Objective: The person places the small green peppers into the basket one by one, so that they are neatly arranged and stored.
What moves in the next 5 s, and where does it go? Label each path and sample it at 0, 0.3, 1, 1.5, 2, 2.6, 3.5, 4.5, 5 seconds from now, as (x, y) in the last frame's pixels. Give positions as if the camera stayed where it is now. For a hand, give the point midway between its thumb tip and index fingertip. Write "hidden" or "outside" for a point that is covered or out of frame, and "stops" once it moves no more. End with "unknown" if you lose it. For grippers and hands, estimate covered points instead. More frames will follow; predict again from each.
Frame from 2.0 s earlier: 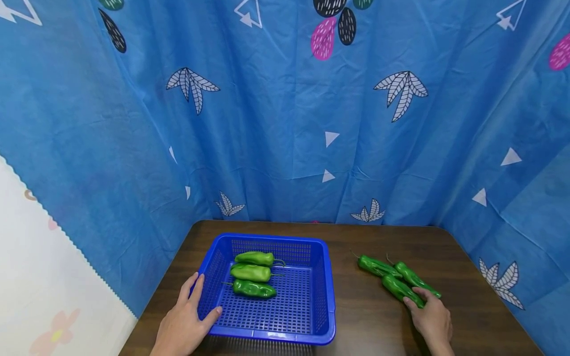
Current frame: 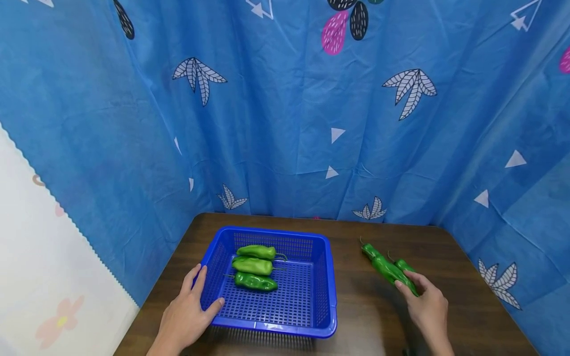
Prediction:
glossy dark green pepper: (395, 275) (392, 270) (370, 254) (349, 246) (326, 238) (303, 238) (276, 243) (261, 245) (257, 252)
right hand: (405, 280) (401, 274) (377, 257) (354, 248) (331, 240) (307, 239) (279, 245) (263, 246) (258, 254)

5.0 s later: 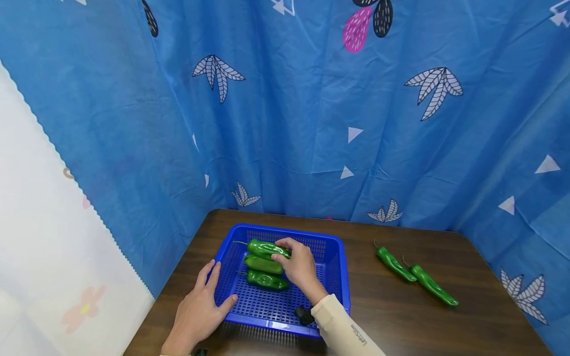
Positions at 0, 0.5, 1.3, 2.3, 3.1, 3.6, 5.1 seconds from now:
glossy dark green pepper: (271, 250) (267, 262) (266, 268) (268, 270) stops
right hand: (272, 252) (270, 262) (269, 269) (270, 271) (270, 270) (270, 268) (272, 252)

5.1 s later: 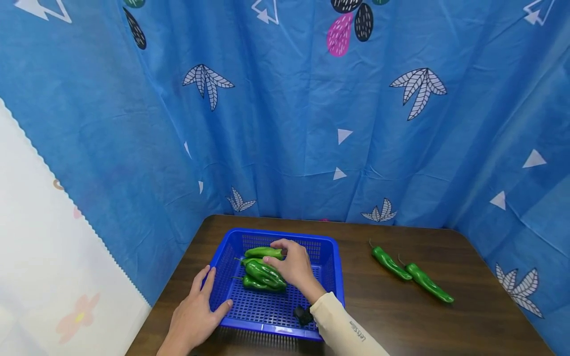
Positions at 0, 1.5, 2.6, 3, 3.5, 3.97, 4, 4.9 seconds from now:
right hand: (265, 254) (335, 228) (389, 241) (399, 252) (397, 264) (395, 267) stops

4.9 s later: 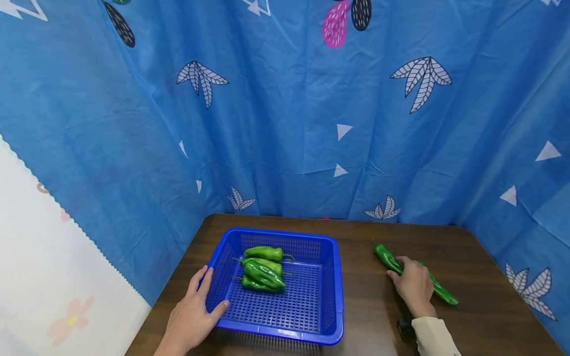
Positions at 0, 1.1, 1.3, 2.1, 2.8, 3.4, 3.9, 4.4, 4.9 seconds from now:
slender green pepper: (391, 261) (392, 261) (392, 258) (387, 251) (384, 243) (370, 233) (350, 226) (321, 218) (296, 225)
right hand: (396, 268) (397, 264) (397, 261) (395, 255) (394, 245) (380, 234) (361, 227) (331, 220) (306, 226)

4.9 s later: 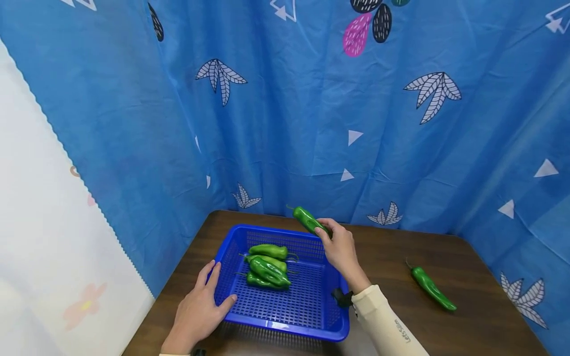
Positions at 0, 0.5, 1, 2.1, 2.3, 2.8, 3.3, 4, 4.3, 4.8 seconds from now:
slender green pepper: (312, 223) (293, 227) (280, 235) (273, 249) stops
right hand: (316, 226) (296, 231) (283, 238) (274, 253) (273, 255) (272, 257) (273, 255) (272, 249) (276, 245) (290, 238)

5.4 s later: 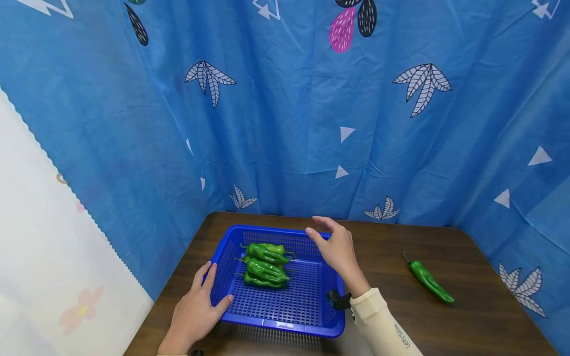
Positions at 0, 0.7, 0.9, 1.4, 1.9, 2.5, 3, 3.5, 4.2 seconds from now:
right hand: (310, 226) (352, 229) (367, 233) (395, 245) (420, 263) (438, 279) (440, 283) (442, 288) (441, 291)

